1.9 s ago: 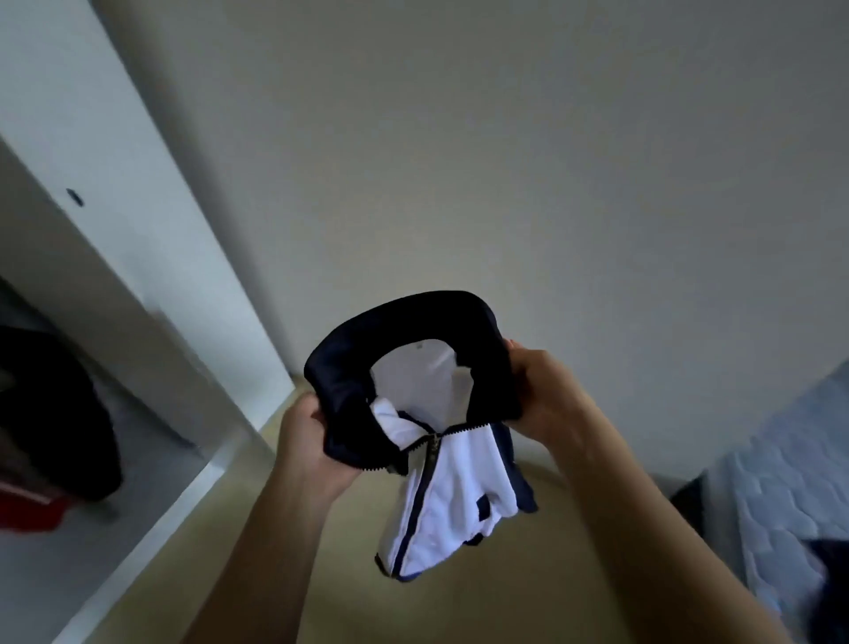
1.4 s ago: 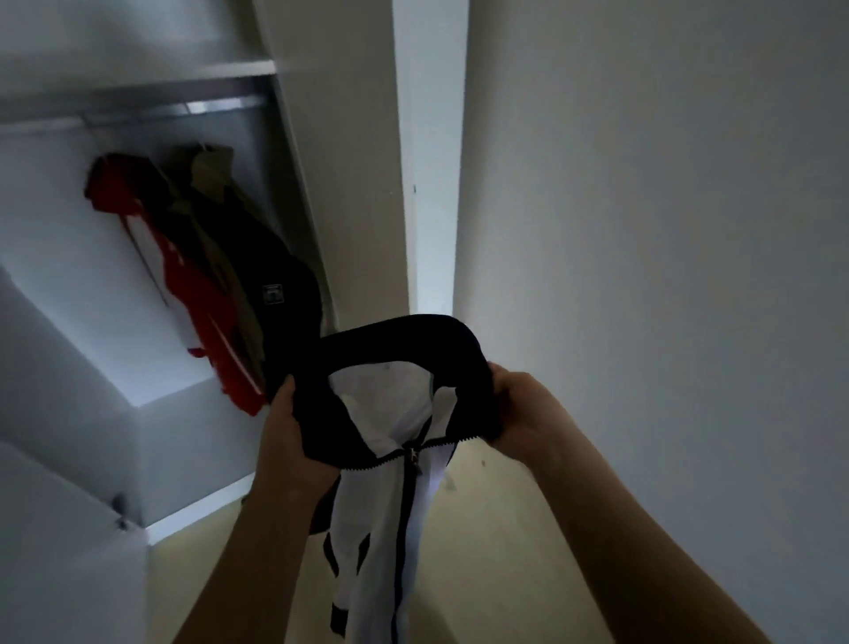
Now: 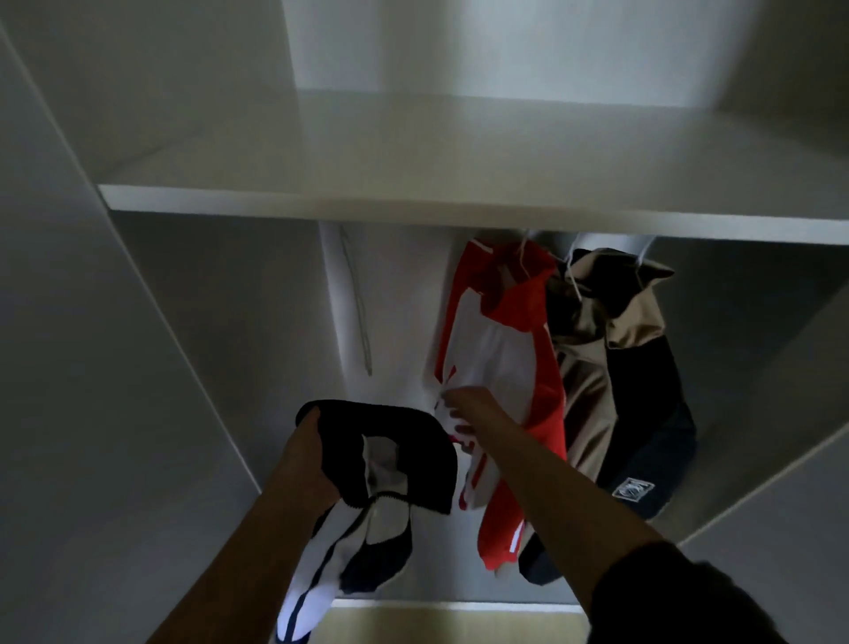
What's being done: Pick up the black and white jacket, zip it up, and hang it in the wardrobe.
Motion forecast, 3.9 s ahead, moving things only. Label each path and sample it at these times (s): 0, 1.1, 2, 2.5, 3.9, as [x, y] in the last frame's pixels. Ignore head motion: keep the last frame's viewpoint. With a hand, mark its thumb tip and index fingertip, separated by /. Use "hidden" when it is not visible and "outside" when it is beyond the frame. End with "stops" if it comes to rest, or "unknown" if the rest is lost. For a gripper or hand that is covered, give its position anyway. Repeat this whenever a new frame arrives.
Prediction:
black and white zip jacket: [369, 505] [349, 458] [425, 603] outside outside
white wire hanger: [353, 292] [360, 291] [590, 509] outside hidden
left hand: [331, 413]/[340, 419] [294, 362]/[312, 375] [424, 429]/[427, 444] [588, 520]/[613, 561] [679, 605]/[663, 621]
right hand: [444, 399]/[440, 404] [371, 275]/[351, 275] [578, 449]/[579, 491] outside outside

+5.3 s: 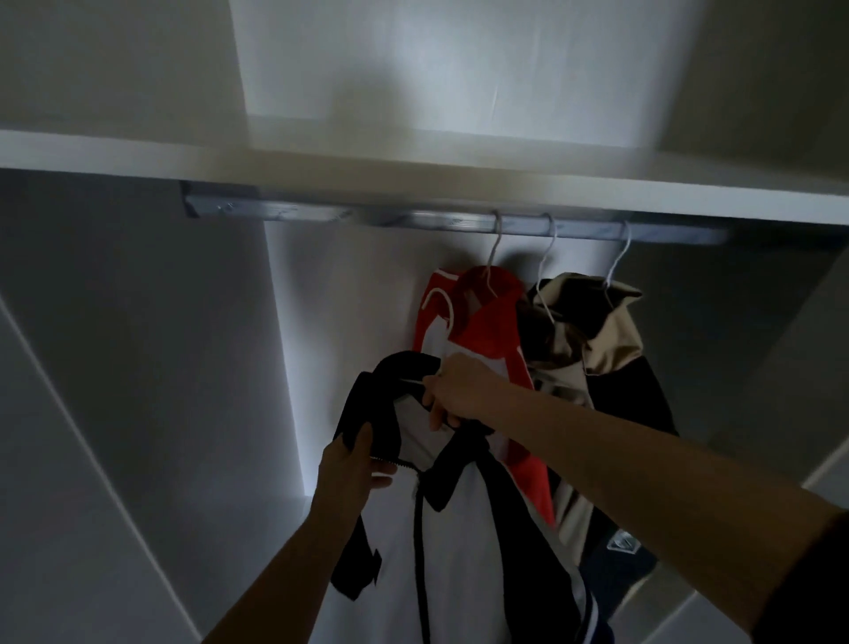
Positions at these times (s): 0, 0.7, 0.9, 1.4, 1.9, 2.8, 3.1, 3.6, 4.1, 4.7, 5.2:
black and white zip jacket: [451, 518] [414, 374] [413, 369] [424, 375] [408, 375] [425, 380] [434, 382] [403, 393] [379, 400] [392, 404] [399, 381]
white wire hanger: [431, 382] [423, 267] [423, 262] [427, 276] stops
left hand: [369, 424]/[382, 431] [362, 312]/[372, 309] [365, 304]/[374, 298] [375, 330]/[386, 334] [402, 331]/[404, 330] [412, 362]/[409, 370] [418, 364]/[419, 372] [359, 372]/[362, 380] [350, 365]/[343, 379] [377, 373]/[370, 377] [382, 392]/[375, 403]
right hand: [428, 381]/[428, 413] [412, 273]/[409, 295] [418, 270]/[408, 288] [416, 287]/[413, 303] [443, 298]/[433, 307] [439, 282]/[433, 284] [456, 279]/[451, 282] [398, 362]/[377, 337] [366, 355]/[356, 353] [362, 350]/[369, 358] [380, 306]/[382, 307]

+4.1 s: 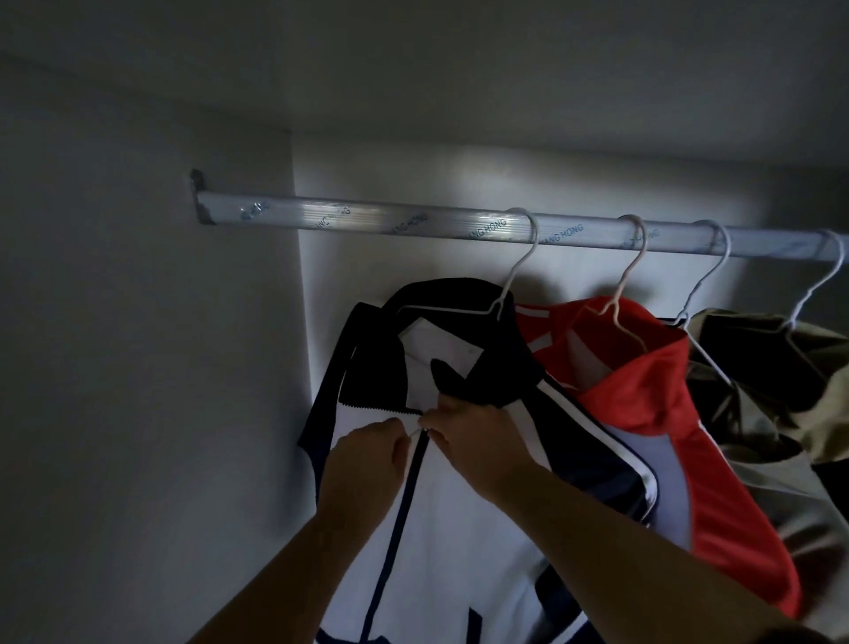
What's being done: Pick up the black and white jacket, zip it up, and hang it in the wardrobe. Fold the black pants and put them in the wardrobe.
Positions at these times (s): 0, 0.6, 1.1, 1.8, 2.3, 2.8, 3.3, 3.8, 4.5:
black and white zip jacket: [458, 498] [476, 503] [493, 471] [517, 465] [513, 506] outside hidden hidden hidden
white wire hanger: [496, 309] [496, 309] [496, 309] [509, 298] [519, 296] [582, 284] hidden hidden hidden
left hand: [407, 434]/[398, 455] [443, 446]/[431, 450] [449, 473]/[439, 490] [512, 321]/[514, 346] [496, 349]/[490, 307] [616, 583]/[599, 480] unknown
right hand: [431, 421]/[416, 416] [427, 415]/[435, 425] [461, 352]/[465, 353] [556, 420]/[549, 479] [466, 589]/[530, 603] outside/[684, 635] unknown

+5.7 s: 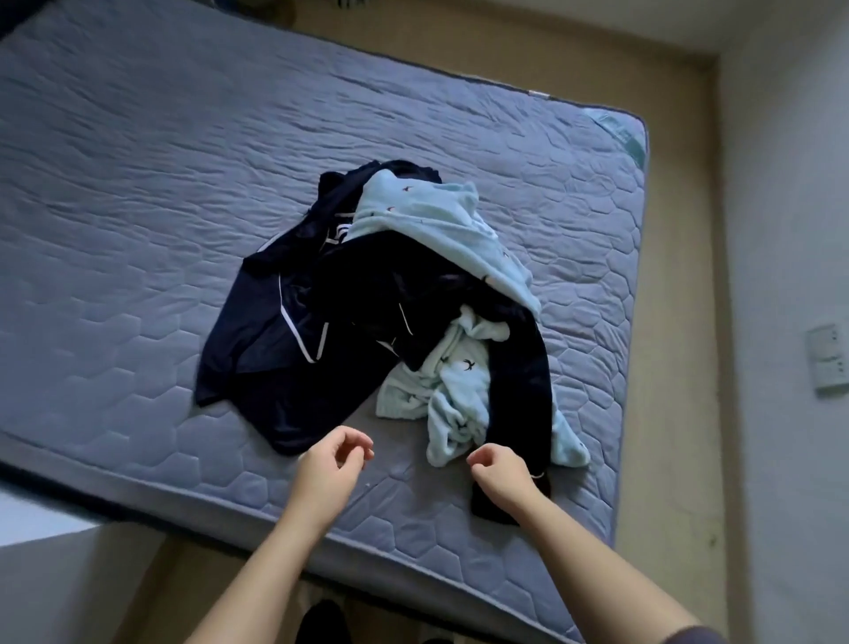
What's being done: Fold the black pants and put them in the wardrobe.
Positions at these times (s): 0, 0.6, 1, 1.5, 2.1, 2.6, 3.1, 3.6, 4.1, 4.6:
black pants with white piping: [279, 345] [279, 345] [279, 345] [279, 345] [279, 345] [286, 350] [304, 371] [303, 371] [310, 362] [269, 409]
light blue fleece garment: [438, 226] [438, 226] [438, 226] [438, 226] [424, 237] stops
left hand: [356, 453]/[371, 452] [353, 321]/[348, 276] [394, 333]/[422, 293] [387, 324]/[395, 322] [313, 317]/[274, 295] [288, 364]/[285, 359] [318, 413]/[312, 421] [324, 475]/[309, 480] [296, 315]/[309, 321] [252, 438]/[265, 457]
right hand: [478, 469]/[464, 465] [419, 390]/[425, 350] [447, 388]/[453, 358] [439, 364]/[444, 329] [453, 311]/[444, 292] [419, 348]/[435, 309] [322, 391]/[319, 399] [306, 376]/[300, 374] [362, 433]/[331, 438] [279, 338]/[275, 368]

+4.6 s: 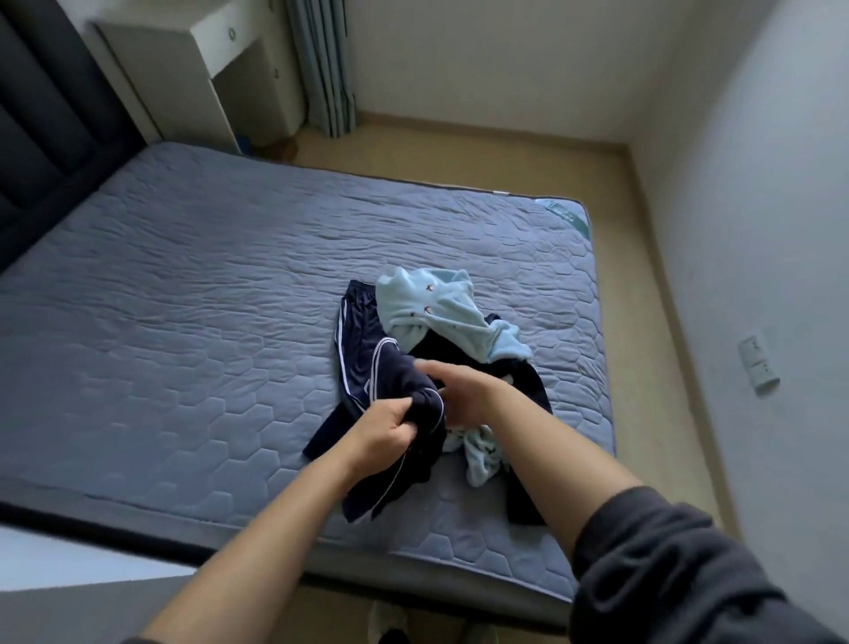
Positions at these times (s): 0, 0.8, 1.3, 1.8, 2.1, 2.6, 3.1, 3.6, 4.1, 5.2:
black pants with white piping: [402, 418] [423, 322] [410, 372] [514, 418] [468, 406] [481, 389] [471, 421] [521, 367] [495, 195] [496, 181]
left hand: [413, 423]/[422, 431] [370, 278]/[362, 281] [502, 83]/[530, 82] [472, 280]/[476, 240] [490, 198]/[490, 186] [436, 258]/[442, 192] [437, 254]/[470, 224] [391, 230]/[357, 216] outside outside
right hand: [409, 376]/[408, 393] [505, 180]/[493, 159] [513, 246]/[505, 215] [550, 204]/[530, 189] [570, 200]/[578, 152] [637, 171]/[632, 159] [629, 230]/[634, 216] [743, 153]/[786, 138] outside outside

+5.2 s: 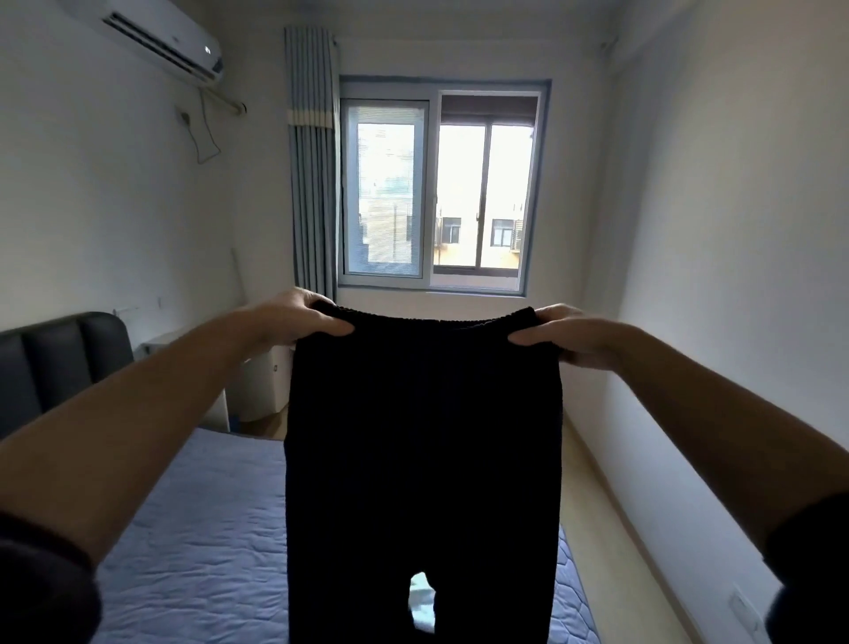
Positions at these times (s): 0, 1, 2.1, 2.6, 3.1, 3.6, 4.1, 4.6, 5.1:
black pants with white piping: [424, 471] [409, 484] [436, 498] [427, 503] [405, 513] [411, 521] [434, 474] [422, 514] [432, 563]
left hand: [349, 330]/[345, 327] [333, 382]/[356, 366] [385, 403]/[396, 411] [399, 385]/[416, 397] [386, 414]/[395, 428] [377, 395]/[351, 387] [406, 337]/[409, 323] [402, 395]/[410, 401] [396, 421]/[412, 442]
right hand: [510, 344]/[501, 340] [492, 345]/[491, 351] [488, 344]/[487, 351] [463, 399]/[452, 389] [440, 403]/[432, 396] [434, 381]/[430, 377] [472, 291]/[478, 281] [471, 378]/[460, 376] [475, 441]/[461, 437]

